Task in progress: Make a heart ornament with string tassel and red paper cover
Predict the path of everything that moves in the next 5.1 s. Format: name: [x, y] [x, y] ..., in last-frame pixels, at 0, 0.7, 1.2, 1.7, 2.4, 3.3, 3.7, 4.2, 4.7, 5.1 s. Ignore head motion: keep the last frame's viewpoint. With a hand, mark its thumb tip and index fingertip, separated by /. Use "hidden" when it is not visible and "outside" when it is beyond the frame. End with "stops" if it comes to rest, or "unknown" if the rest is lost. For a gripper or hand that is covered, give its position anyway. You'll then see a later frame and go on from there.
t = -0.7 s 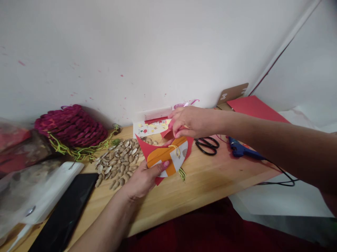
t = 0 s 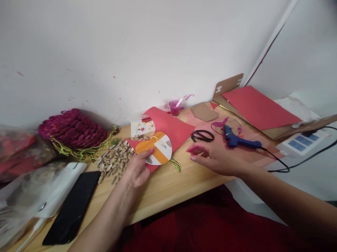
orange and white cardboard heart with tassel: [155, 149] [146, 150] [151, 150] [152, 156] [152, 157] [150, 160] [150, 161] [149, 162] [149, 164] [149, 166]
large red paper sheet: [168, 130] [163, 130] [166, 129] [168, 133] [165, 133] [165, 134] [164, 134] [165, 134] stops
black scissors: [200, 135] [206, 148] [191, 174] [183, 176] [179, 177] [178, 172] [176, 167] [179, 168] [179, 165] [178, 162]
left hand: [155, 150]/[155, 143] [145, 152]/[145, 144] [149, 152]/[149, 144] [150, 158]/[152, 150] [150, 159]/[152, 150] [147, 163]/[148, 155] [147, 164]/[149, 156] [146, 165]/[148, 157] [145, 167]/[148, 159] [145, 168]/[148, 162]
right hand: [190, 157]/[188, 152] [204, 151]/[212, 154] [188, 157]/[182, 183] [174, 161]/[173, 181] [167, 170]/[175, 183] [169, 159]/[173, 180] [167, 158]/[174, 177] [167, 164]/[180, 176] [169, 154]/[178, 175] [168, 151]/[177, 172]

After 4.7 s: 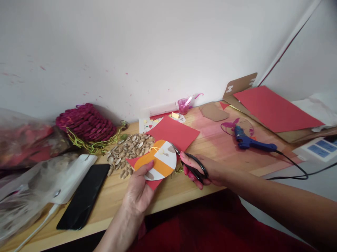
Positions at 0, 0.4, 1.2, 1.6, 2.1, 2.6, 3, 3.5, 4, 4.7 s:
orange and white cardboard heart with tassel: [157, 160] [156, 162] [154, 164] [155, 167] [154, 168] [152, 170] [153, 171] [153, 173] [153, 175] [123, 173]
black scissors: [190, 162] [188, 159] [188, 156] [185, 154] [185, 154] [184, 151] [178, 148] [180, 146] [178, 147] [211, 144]
left hand: [154, 163]/[156, 155] [153, 164]/[156, 158] [151, 166]/[154, 161] [152, 167]/[154, 163] [150, 169]/[153, 164] [148, 170]/[151, 166] [149, 172]/[154, 167] [148, 173]/[154, 167] [149, 176]/[155, 168] [120, 180]/[119, 165]
right hand: [179, 151]/[187, 173] [177, 147]/[185, 170] [177, 153]/[190, 168] [174, 148]/[187, 167] [174, 155]/[192, 164] [175, 148]/[191, 164] [169, 143]/[186, 161] [170, 152]/[189, 156] [167, 155]/[185, 157] [209, 146]/[219, 150]

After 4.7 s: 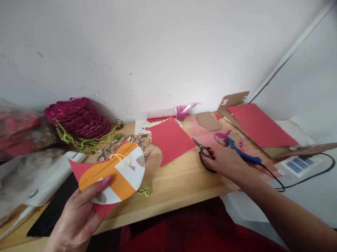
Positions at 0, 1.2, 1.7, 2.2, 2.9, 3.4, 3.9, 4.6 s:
orange and white cardboard heart with tassel: [114, 175] hidden hidden [153, 166] hidden hidden [177, 185] [179, 179]
large red paper sheet: [171, 139] [177, 121] [261, 108] [257, 124] stops
small red paper cover piece: [82, 170] hidden hidden [143, 172] [164, 156] [182, 181] [177, 168] [178, 162]
black scissors: [205, 153] [216, 152] stops
right hand: [202, 154]/[211, 159] [216, 113]/[219, 114] [281, 108]/[283, 103] unknown

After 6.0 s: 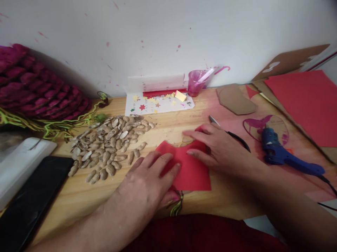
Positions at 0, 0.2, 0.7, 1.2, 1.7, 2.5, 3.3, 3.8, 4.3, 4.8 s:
left hand: [173, 188]/[180, 166] [173, 188]/[181, 167] [174, 190]/[181, 168] [156, 156]/[161, 145] [165, 168]/[170, 143] [169, 161]/[169, 146] [166, 153]/[169, 148] [167, 152]/[170, 148] [163, 147]/[170, 140] [162, 143]/[170, 143]
right hand: [189, 150]/[183, 135] [189, 147]/[184, 138] [189, 150]/[185, 140] [189, 154]/[185, 144] [189, 155]/[184, 148] stops

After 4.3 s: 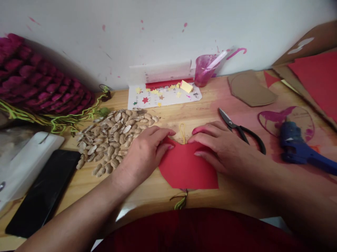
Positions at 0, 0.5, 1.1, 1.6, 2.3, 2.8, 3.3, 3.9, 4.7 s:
small red paper cover piece: [189, 166] [188, 166] [186, 165] [194, 168] stops
left hand: [168, 142]/[175, 134] [167, 138]/[175, 138] [155, 134]/[160, 127] [176, 168]/[190, 156] [169, 166]/[192, 153] [176, 173]/[192, 155] [176, 173]/[193, 155] [174, 174]/[193, 156] [174, 175]/[195, 157]
right hand: [197, 150]/[191, 145] [197, 150]/[190, 145] [197, 151]/[191, 147] [198, 150]/[193, 146] [206, 146]/[201, 138] [202, 138]/[203, 140] stops

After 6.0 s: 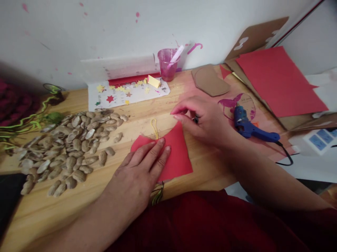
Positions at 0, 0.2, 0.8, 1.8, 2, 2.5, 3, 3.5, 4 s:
small red paper cover piece: [168, 155] [169, 160] [160, 160] stops
left hand: [151, 170]/[169, 149] [154, 170]/[169, 150] [118, 172]/[126, 161] [124, 145]/[129, 146] [134, 145]/[134, 145] [130, 138]/[137, 140] [134, 137]/[135, 143] [134, 138]/[135, 139] [123, 133]/[130, 131]
right hand: [178, 118]/[175, 120] [168, 142]/[169, 140] [165, 159]/[160, 149] stops

